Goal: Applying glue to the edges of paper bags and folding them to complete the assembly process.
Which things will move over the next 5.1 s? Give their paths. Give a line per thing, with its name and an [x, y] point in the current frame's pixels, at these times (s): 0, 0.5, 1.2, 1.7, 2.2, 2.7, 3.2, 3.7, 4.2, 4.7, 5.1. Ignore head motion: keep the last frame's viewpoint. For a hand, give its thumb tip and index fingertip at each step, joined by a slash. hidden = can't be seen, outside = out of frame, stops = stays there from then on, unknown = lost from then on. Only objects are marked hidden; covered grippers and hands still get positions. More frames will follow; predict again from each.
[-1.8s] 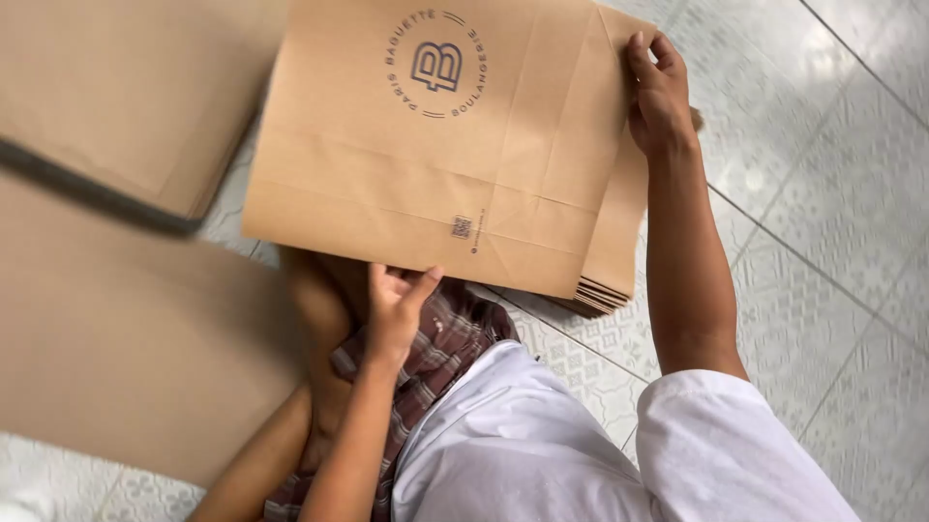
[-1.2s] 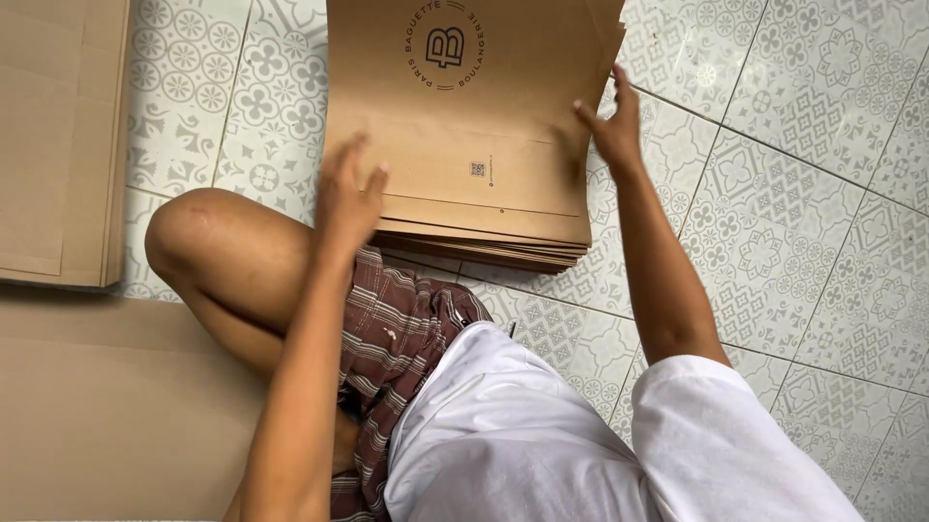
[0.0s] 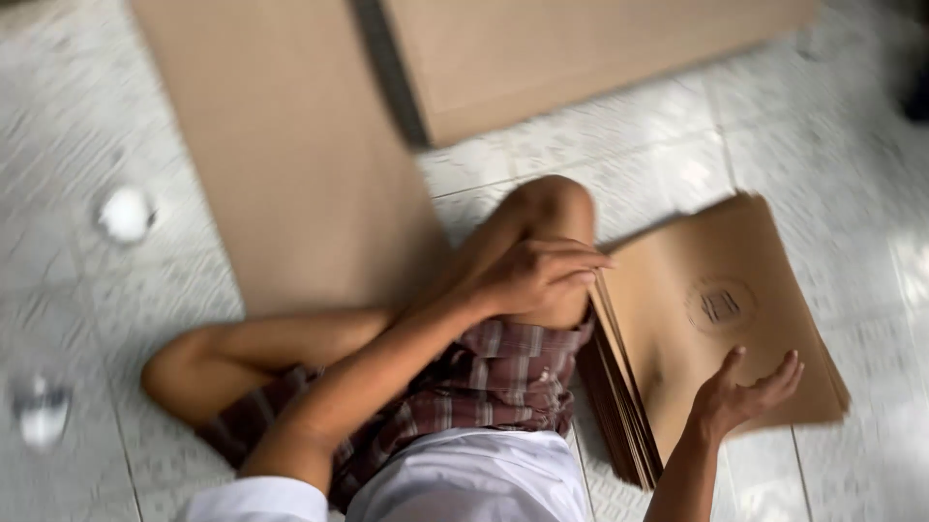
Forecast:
creased brown paper bag sheet: [290, 130] [290, 130] [276, 144] [274, 140] [270, 142] [266, 142] [271, 150] [276, 153] [267, 156] [275, 155] [279, 167]
left hand: [590, 276]/[609, 264] [238, 259]/[213, 254] [214, 254]/[203, 252] [231, 260]/[200, 250] [240, 261]/[214, 256] [232, 272]/[202, 263] [227, 263]/[201, 262] [210, 257]/[200, 257] [211, 259]/[205, 254] [201, 239]/[193, 242] [198, 251]/[186, 239]
right hand: [739, 349]/[792, 353] [370, 198]/[389, 171] [376, 180]/[399, 159] [382, 179]/[402, 153] [359, 185]/[380, 157] [382, 192]/[389, 153] [380, 178]/[385, 153] [383, 162]/[384, 152] [354, 158]/[360, 147] [354, 155]/[362, 141] [341, 156]/[349, 143]

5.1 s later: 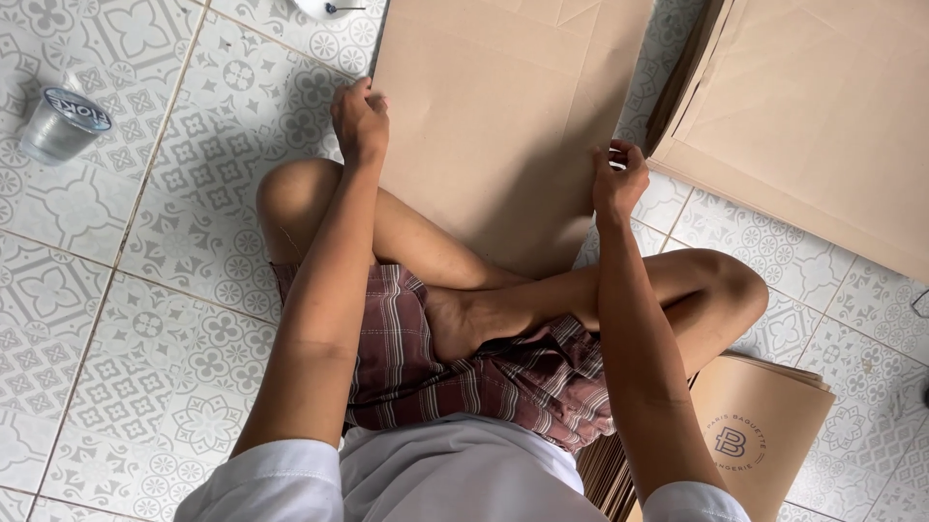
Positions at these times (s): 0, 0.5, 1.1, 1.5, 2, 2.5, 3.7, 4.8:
creased brown paper bag sheet: [501, 94] [505, 82] [501, 65] [510, 61] [510, 61] [500, 55] [491, 143] [487, 140]
left hand: [376, 107]/[372, 85] [380, 82]/[377, 60] [424, 7]/outside outside unknown
right hand: [596, 151]/[607, 145] [604, 139]/[612, 137] [599, 16]/[612, 7] [646, 6]/outside outside [714, 41]/[734, 30] [509, 137]/[550, 85] [497, 116]/[539, 68]

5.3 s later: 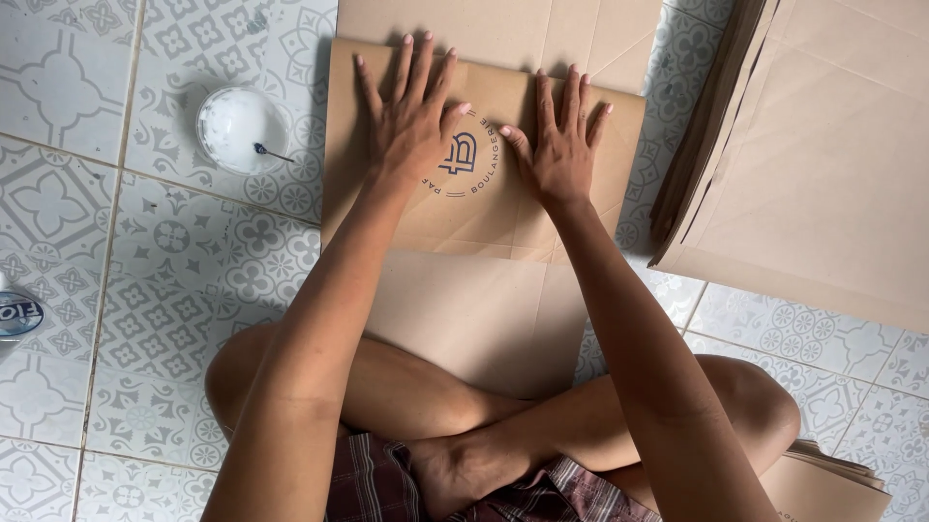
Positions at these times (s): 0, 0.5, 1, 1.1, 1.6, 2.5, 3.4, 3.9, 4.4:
creased brown paper bag sheet: [476, 203] [474, 199] [466, 200] [464, 201] [484, 198] [468, 205] [478, 204] [479, 195] [468, 184]
left hand: [470, 107]/[452, 51] [457, 103]/[445, 50] [398, 82]/[369, 35] [395, 81]/[362, 34] [381, 89]/[366, 31] [597, 125]/[584, 81] [385, 93]/[361, 43] [384, 73]/[359, 30] [391, 192]/[379, 135]
right hand: [498, 133]/[543, 75] [511, 125]/[541, 75] [513, 123]/[542, 74] [513, 123]/[545, 73] [377, 90]/[395, 44] [578, 119]/[597, 84] [364, 95]/[388, 49] [605, 109]/[635, 72] [599, 220]/[621, 187]

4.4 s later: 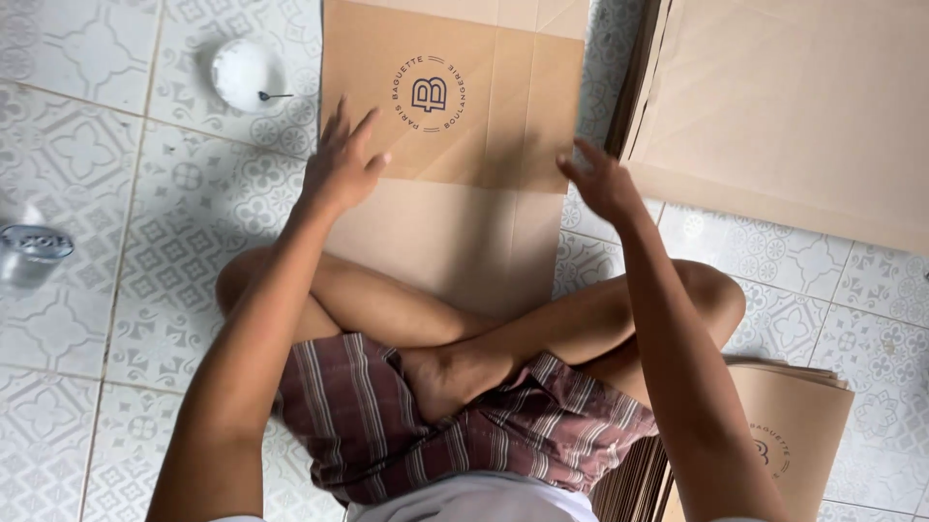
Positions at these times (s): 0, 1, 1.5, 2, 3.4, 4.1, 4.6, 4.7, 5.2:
creased brown paper bag sheet: [447, 145] [438, 149] [448, 127] [449, 107] [447, 107] [449, 101] [449, 92] [448, 91] [449, 79]
left hand: [382, 152]/[370, 106] [333, 198]/[307, 180] [338, 185]/[310, 156] [355, 192]/[330, 161] [315, 188]/[340, 180] [329, 154]/[314, 138] [409, 145]/[403, 90] [415, 149]/[426, 91] [437, 127]/[426, 106]
right hand: [559, 165]/[578, 143] [542, 224]/[559, 219] [549, 202]/[556, 190] [551, 189]/[560, 179] [564, 216]/[549, 191] [564, 167]/[568, 167] [516, 150]/[523, 112] [493, 147]/[509, 109] [462, 131]/[481, 118]

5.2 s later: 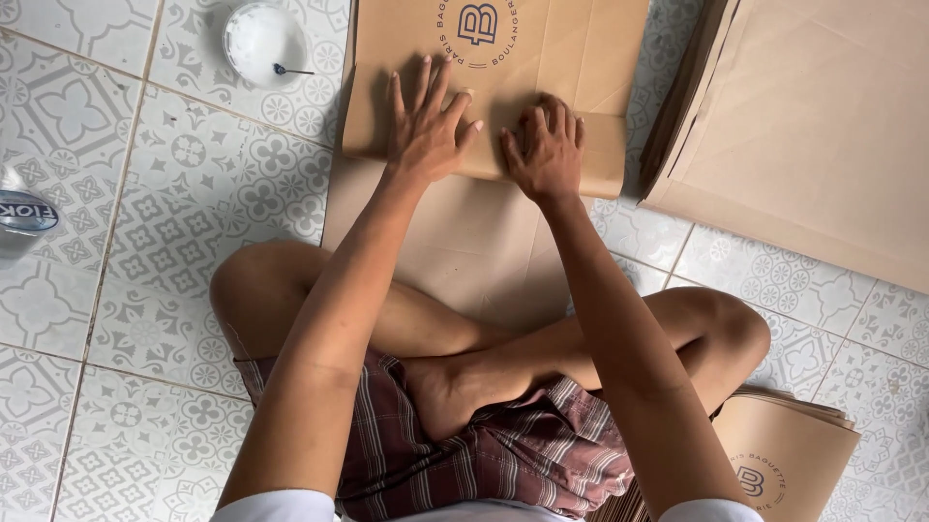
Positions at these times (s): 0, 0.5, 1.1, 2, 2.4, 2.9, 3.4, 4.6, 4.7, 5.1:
left hand: [474, 124]/[464, 99] [477, 131]/[473, 88] [474, 135]/[471, 89] [440, 138]/[436, 93] [445, 148]/[447, 100] [441, 150]/[443, 92] [452, 139]/[447, 87] [371, 107]/[360, 85] [369, 104]/[361, 87] [370, 114]/[357, 85]
right hand: [503, 132]/[524, 119] [491, 132]/[513, 94] [489, 136]/[513, 96] [500, 132]/[515, 97] [501, 136]/[516, 100] [437, 133]/[454, 83] [579, 147]/[588, 106] [605, 141]/[635, 125] [608, 138]/[630, 127] [620, 128]/[612, 135]

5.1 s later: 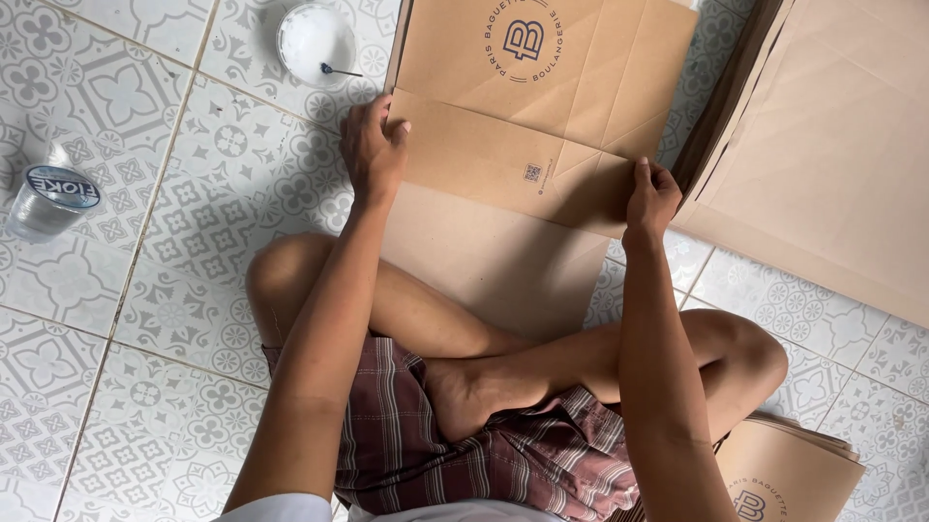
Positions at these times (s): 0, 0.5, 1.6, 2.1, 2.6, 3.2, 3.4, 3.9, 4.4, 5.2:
creased brown paper bag sheet: [534, 94] [533, 99] [517, 133] [524, 125] [521, 129] [515, 132] stops
left hand: [401, 128]/[391, 99] [411, 132]/[390, 108] [428, 242]/[455, 213] [436, 199]/[463, 177] [447, 199]/[467, 170] [465, 185]/[459, 149] [443, 159]/[447, 145] [443, 156]/[454, 121] [442, 162]/[457, 126] [437, 163]/[461, 129]
right hand: [645, 161]/[636, 166] [647, 159]/[640, 168] [551, 206]/[550, 130] [513, 188]/[523, 129] [511, 189]/[518, 132] [472, 121]/[497, 95] [444, 71]/[459, 38] [399, 18]/outside [482, 9]/outside [634, 24]/[645, 3]

